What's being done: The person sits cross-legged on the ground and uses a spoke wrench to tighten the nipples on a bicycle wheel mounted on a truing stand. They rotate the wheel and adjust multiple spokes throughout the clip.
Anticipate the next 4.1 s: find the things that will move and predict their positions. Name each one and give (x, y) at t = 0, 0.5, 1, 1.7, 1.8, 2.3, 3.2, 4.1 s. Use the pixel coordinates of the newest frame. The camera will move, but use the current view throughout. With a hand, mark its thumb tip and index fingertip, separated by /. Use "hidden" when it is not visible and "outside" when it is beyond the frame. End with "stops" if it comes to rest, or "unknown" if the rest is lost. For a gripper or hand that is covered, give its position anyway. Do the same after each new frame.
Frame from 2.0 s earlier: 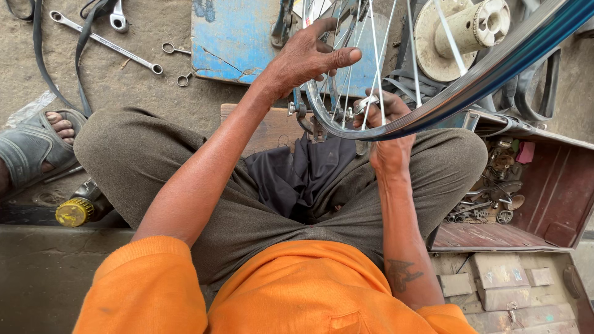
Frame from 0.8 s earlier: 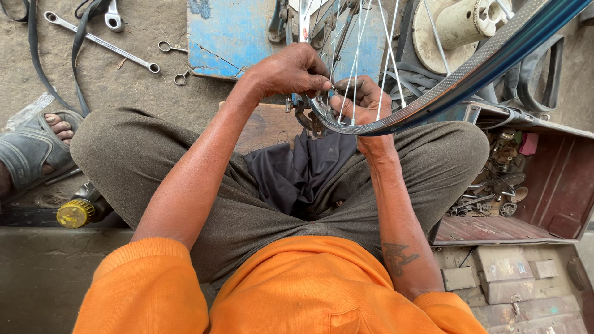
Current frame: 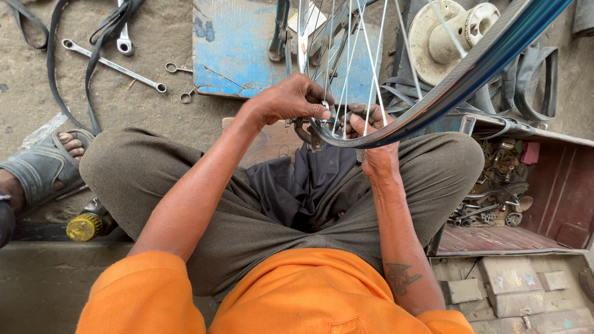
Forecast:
small round metal spoke wrench: (330, 111) (333, 116) (325, 110) (354, 97) (351, 97) (322, 109) (327, 117) (347, 95)
left hand: (326, 118)/(328, 106) (326, 115)/(317, 106) (328, 113)/(314, 102) (333, 87)/(327, 64) (332, 89)/(329, 66) (331, 81)/(334, 78) (328, 114)/(318, 107) (334, 69)/(333, 64)
right hand: (352, 117)/(352, 108) (347, 120)/(345, 111) (325, 122)/(327, 106) (349, 106)/(357, 91) (353, 104)/(361, 92) (329, 110)/(334, 103) (340, 121)/(341, 112) (356, 98)/(358, 88)

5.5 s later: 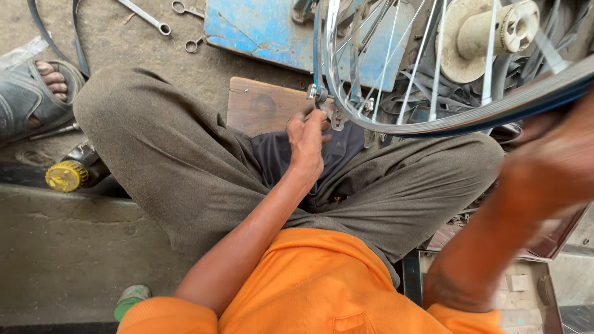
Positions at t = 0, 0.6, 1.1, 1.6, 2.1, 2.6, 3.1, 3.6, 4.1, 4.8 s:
left hand: (321, 111)/(316, 106) (330, 108)/(327, 103) (331, 107)/(329, 105) stops

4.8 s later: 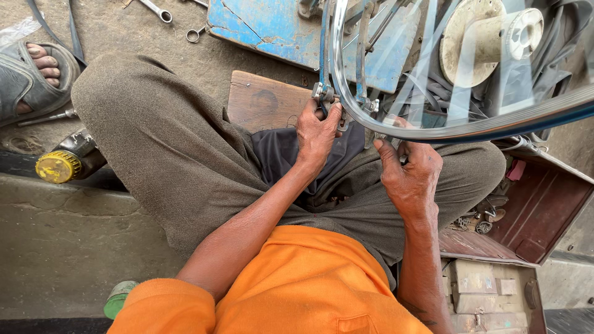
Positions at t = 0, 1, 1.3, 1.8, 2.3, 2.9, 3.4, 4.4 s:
right hand: (378, 141)/(395, 117) (380, 138)/(398, 113) (380, 138)/(397, 114) (379, 138)/(395, 114) (379, 139)/(395, 114) (379, 139)/(397, 114) (379, 138)/(396, 111) (372, 132)/(379, 119)

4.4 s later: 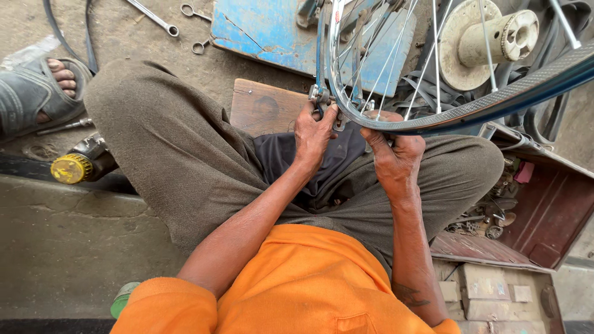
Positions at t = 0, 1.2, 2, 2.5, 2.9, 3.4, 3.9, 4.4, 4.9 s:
blue-rimmed bicycle wheel: (441, 59) (450, 51) (451, 56) stops
small round metal spoke wrench: hidden (381, 97) (363, 81) (357, 87) (356, 93) (361, 93) (401, 70) (366, 88) (363, 92)
left hand: (336, 106)/(328, 101) (377, 39)/(369, 8) (375, 49)/(369, 8) (369, 76)/(360, 79) (370, 90)/(356, 78) (377, 88)/(368, 61) (386, 45)/(394, 51) (380, 56)/(380, 62) (361, 96)/(362, 86)
right hand: (364, 130)/(370, 117) (381, 111)/(386, 97) (365, 92)/(375, 71) (369, 92)/(373, 80) (368, 98)/(372, 80) (370, 98)/(381, 80) (400, 86)/(411, 70) (370, 96)/(379, 84) (370, 99)/(374, 86)

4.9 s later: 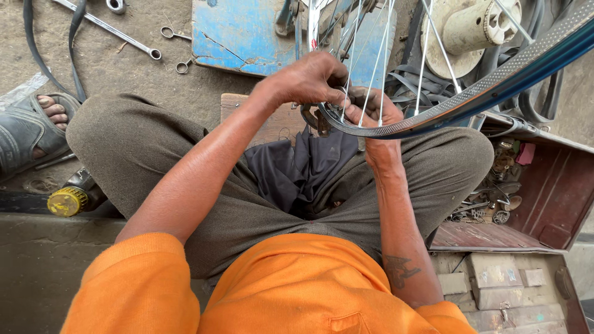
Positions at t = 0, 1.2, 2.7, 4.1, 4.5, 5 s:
blue-rimmed bicycle wheel: (425, 58) (424, 50) (425, 60) outside outside outside
left hand: (343, 101)/(343, 91) (356, 87)/(336, 85) (355, 89)/(340, 90) (345, 133)/(350, 114) (340, 105)/(341, 81) unknown
right hand: (348, 106)/(352, 92) (356, 92)/(345, 95) (359, 103)/(350, 106) (359, 136)/(347, 116) (352, 117)/(339, 119) (352, 128)/(348, 115)

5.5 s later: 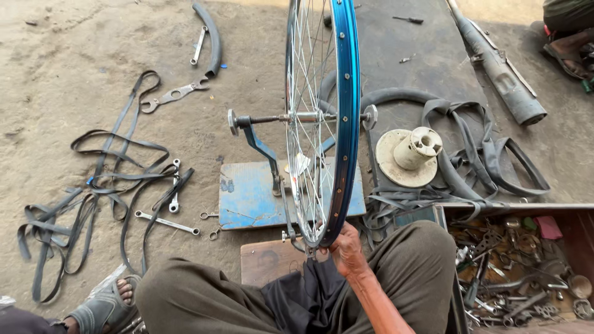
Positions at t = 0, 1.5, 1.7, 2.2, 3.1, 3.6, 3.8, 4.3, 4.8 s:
blue-rimmed bicycle wheel: (322, 119) (332, 104) (325, 107) (337, 122) (328, 165) (329, 171) (336, 175) (351, 174) (345, 158)
left hand: (176, 5)/outside (245, 211)/(248, 213) (271, 212)/(263, 208) (281, 212)/(279, 215) (263, 192)/(273, 198) (259, 191)/(270, 197) (255, 191)/(265, 195) (283, 200)/(279, 206) (193, 173)/(206, 163)
right hand: (328, 231)/(322, 227) (366, 224)/(360, 223) (368, 220)/(361, 212) (353, 206)/(355, 194) (331, 192)/(337, 183) (333, 178)/(339, 167) (334, 174)/(341, 164) (324, 234)/(321, 226) (311, 284)/(311, 271)

